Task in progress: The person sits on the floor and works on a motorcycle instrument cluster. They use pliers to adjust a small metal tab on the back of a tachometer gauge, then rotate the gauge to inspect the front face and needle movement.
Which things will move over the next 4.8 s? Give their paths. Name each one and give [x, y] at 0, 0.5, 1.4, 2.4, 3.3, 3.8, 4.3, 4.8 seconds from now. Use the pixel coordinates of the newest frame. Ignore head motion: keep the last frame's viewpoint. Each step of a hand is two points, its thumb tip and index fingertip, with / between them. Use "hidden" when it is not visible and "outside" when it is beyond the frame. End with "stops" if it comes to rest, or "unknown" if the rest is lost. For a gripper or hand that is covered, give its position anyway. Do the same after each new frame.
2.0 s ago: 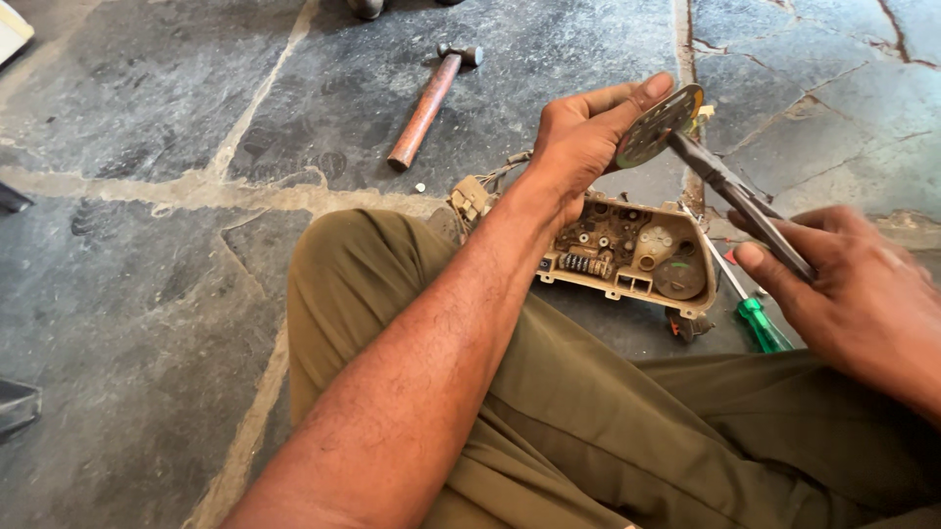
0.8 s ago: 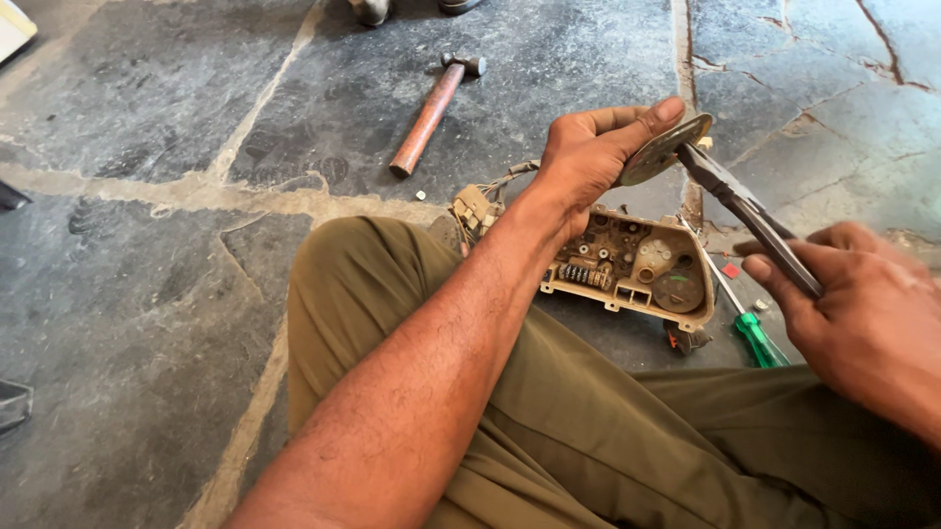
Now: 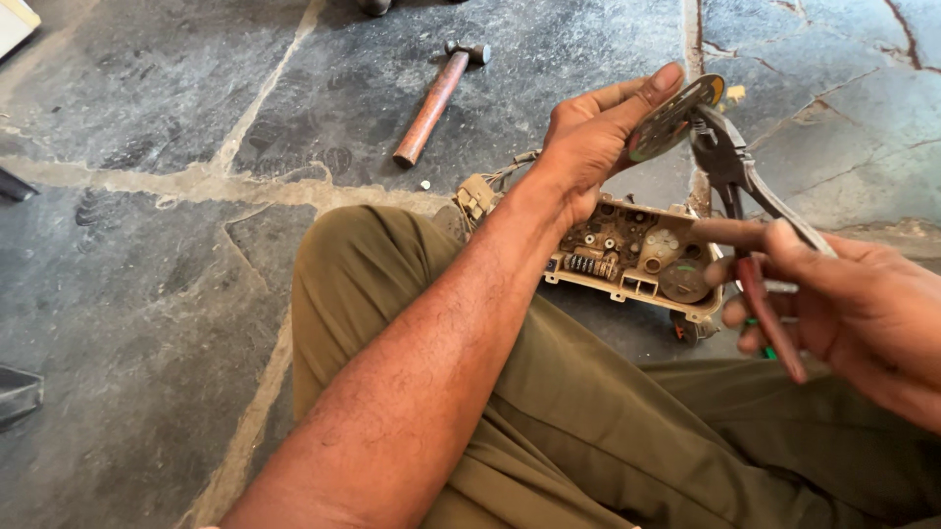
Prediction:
red-handled pliers: [747, 198] [769, 180] [758, 188] [756, 193] [770, 168] [772, 172] [759, 192] [752, 203]
right hand: [780, 225]/[718, 237] [780, 250]/[792, 207] [760, 246]/[781, 241] [757, 248]/[770, 230] [773, 232]/[794, 182] [776, 237]/[792, 181] [758, 254]/[788, 241] [797, 236]/[743, 290]

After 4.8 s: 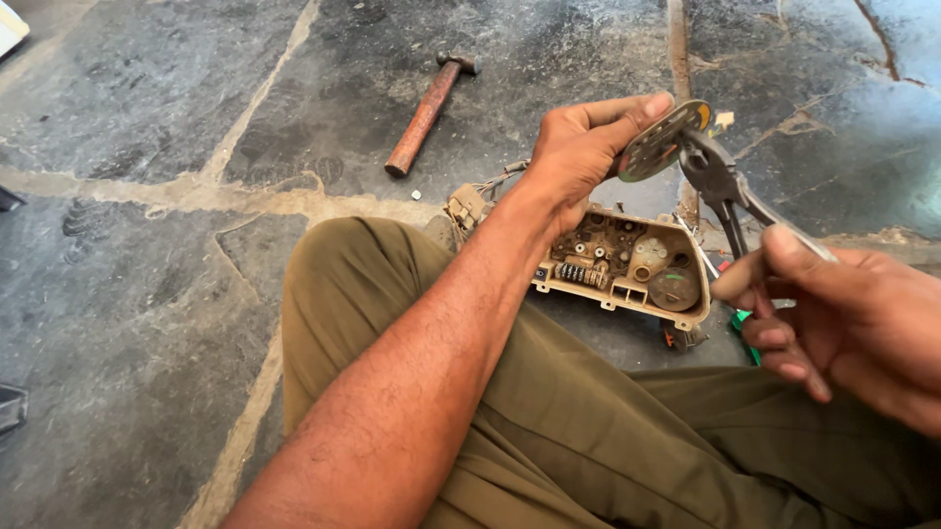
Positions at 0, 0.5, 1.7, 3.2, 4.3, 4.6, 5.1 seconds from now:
red-handled pliers: [743, 213] [741, 207] [752, 193] [751, 198] [747, 206] [741, 214] [747, 197]
right hand: [787, 246]/[735, 299] [757, 253]/[728, 259] [754, 263]/[783, 253] [757, 261]/[771, 215] [805, 229]/[735, 286] [774, 247]/[727, 257] [759, 260]/[779, 218]

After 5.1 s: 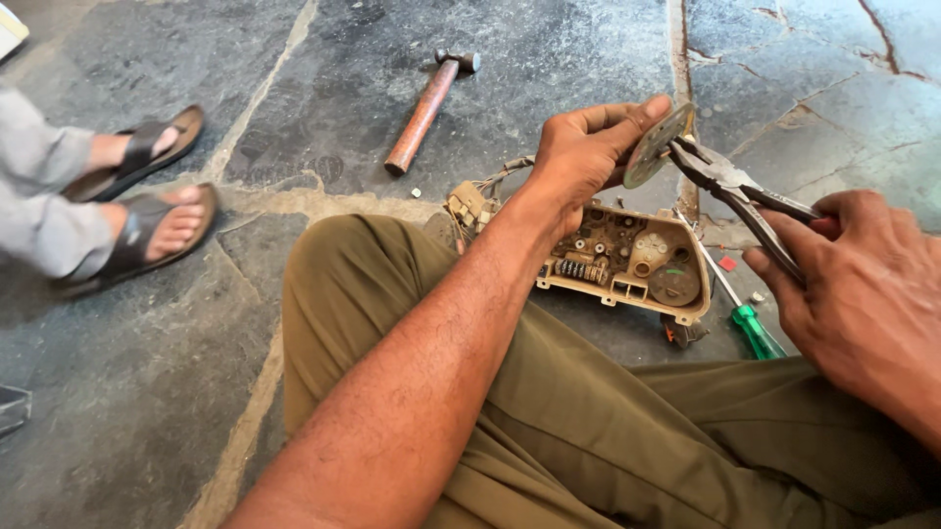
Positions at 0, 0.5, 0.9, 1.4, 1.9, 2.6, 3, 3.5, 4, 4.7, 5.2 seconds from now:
red-handled pliers: [743, 194] [744, 211] [736, 214] [735, 207] [743, 204] [749, 197] [741, 210] [734, 216] [724, 214] [742, 196] [743, 201]
right hand: [755, 258]/[775, 215] [754, 273]/[770, 251] [749, 256]/[721, 285] [784, 236]/[728, 280] [741, 256]/[743, 226] [756, 251]/[770, 207] [747, 264]/[760, 255] [761, 248]/[716, 271] [763, 241]/[709, 258] [749, 254]/[766, 209] [757, 258]/[770, 206]

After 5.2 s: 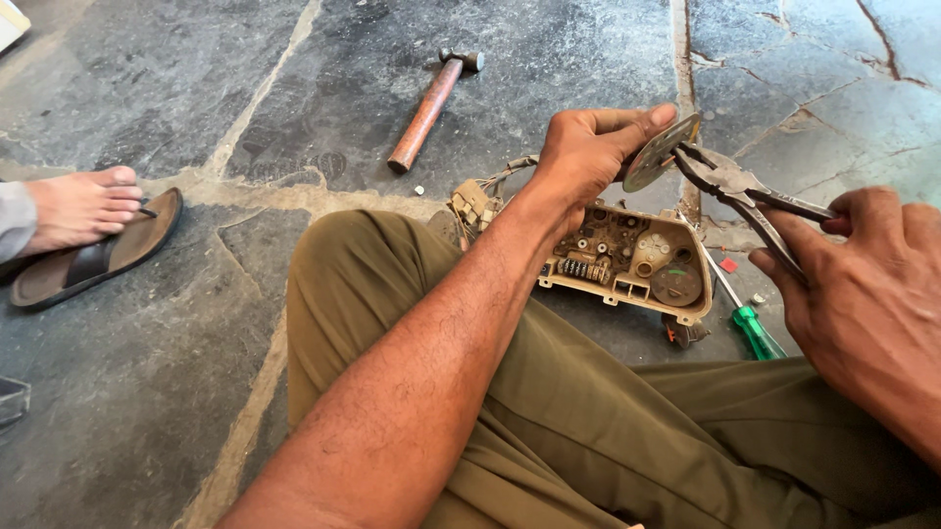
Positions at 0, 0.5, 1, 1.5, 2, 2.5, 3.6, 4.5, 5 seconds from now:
red-handled pliers: [750, 201] [746, 214] [745, 221] [744, 220] [745, 217] [770, 194] [749, 208] [737, 198] [735, 206]
left hand: [669, 118]/[660, 128] [674, 123]/[671, 136] [675, 125]/[670, 143] [672, 125]/[667, 142] [672, 120]/[671, 131] [663, 107]/[655, 121] [674, 113]/[670, 141] [662, 98]/[654, 119] [672, 108]/[657, 124]
right hand: [763, 258]/[777, 207] [760, 270]/[773, 257] [757, 273]/[772, 277] [756, 267]/[734, 281] [777, 249]/[729, 281] [756, 238]/[770, 215] [760, 261]/[780, 251] [750, 257]/[771, 224] [748, 262]/[764, 228]

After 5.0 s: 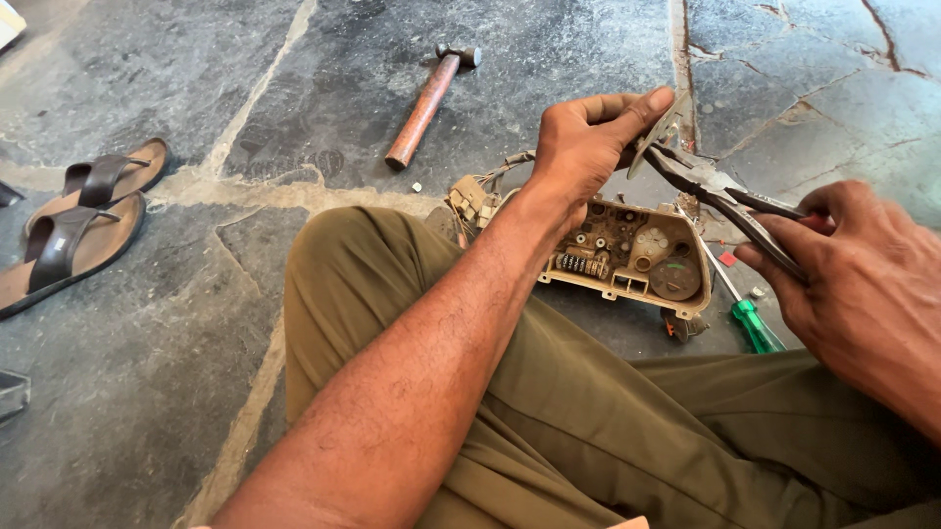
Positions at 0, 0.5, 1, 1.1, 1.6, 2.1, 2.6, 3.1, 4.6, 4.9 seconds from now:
round tachometer gauge: [654, 135] [665, 130] [674, 127] [675, 128] [650, 133] [653, 140] [659, 145] [663, 137] [646, 133] [643, 133]
red-handled pliers: [731, 200] [723, 217] [722, 221] [722, 221] [725, 211] [724, 204] [724, 215] [709, 224] [728, 189] [735, 189]
left hand: [666, 102]/[652, 118] [667, 100]/[664, 99] [670, 95]/[676, 108] [668, 96]/[672, 127] [652, 92]/[645, 131] [665, 109]/[648, 147] [671, 113]/[651, 152] [669, 101]/[661, 136] [658, 95]/[640, 141] [642, 96]/[628, 138]
right hand: [744, 255]/[760, 222] [729, 259]/[722, 290] [754, 260]/[725, 302] [756, 255]/[720, 299] [723, 257]/[741, 236] [750, 256]/[748, 209] [741, 269]/[758, 246] [769, 230]/[746, 293] [746, 238]/[757, 193] [753, 244]/[766, 203]

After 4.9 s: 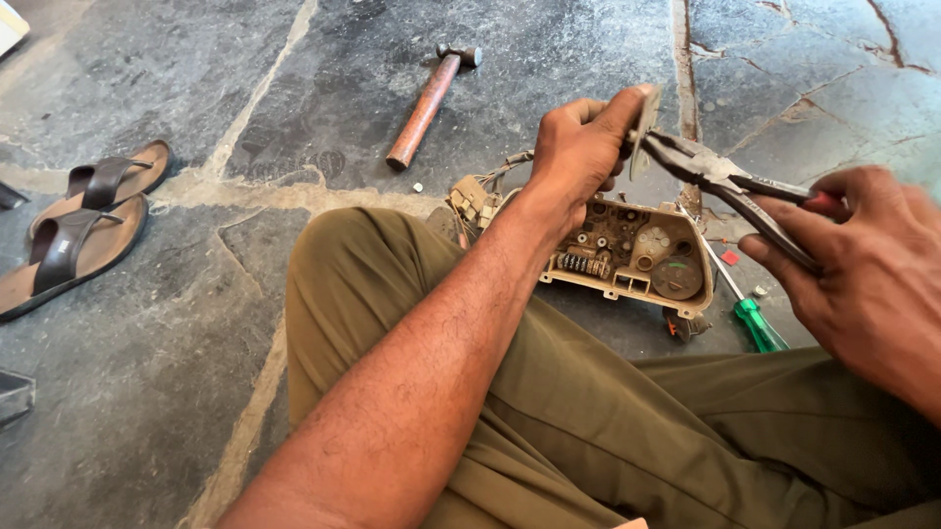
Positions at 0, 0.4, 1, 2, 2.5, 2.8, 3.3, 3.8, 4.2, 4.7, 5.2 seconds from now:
round tachometer gauge: [643, 132] [625, 123] [638, 133] [649, 159] [648, 158] [661, 161] [674, 115] [660, 126] [652, 131] [647, 134] [644, 130]
red-handled pliers: [735, 188] [804, 159] [749, 162] [751, 198] [737, 224] [788, 186] [822, 170] [810, 169] [802, 178] [791, 160] [765, 166]
left hand: [641, 95]/[628, 137] [600, 82]/[630, 137] [607, 92]/[613, 143] [633, 109]/[623, 168] [661, 99]/[639, 149] [657, 86]/[666, 174] [648, 98]/[674, 124] [636, 106]/[660, 146] [637, 99]/[671, 142] [652, 122]/[657, 152] [653, 115]/[681, 160]
right hand: [754, 243]/[767, 202] [782, 216]/[759, 199] [798, 216]/[786, 172] [766, 248]/[802, 238] [776, 260]/[781, 318] [832, 214]/[768, 242] [834, 185]/[779, 213] [822, 190]/[776, 214] [811, 196]/[769, 226] [791, 225]/[788, 187] [795, 226]/[796, 181]

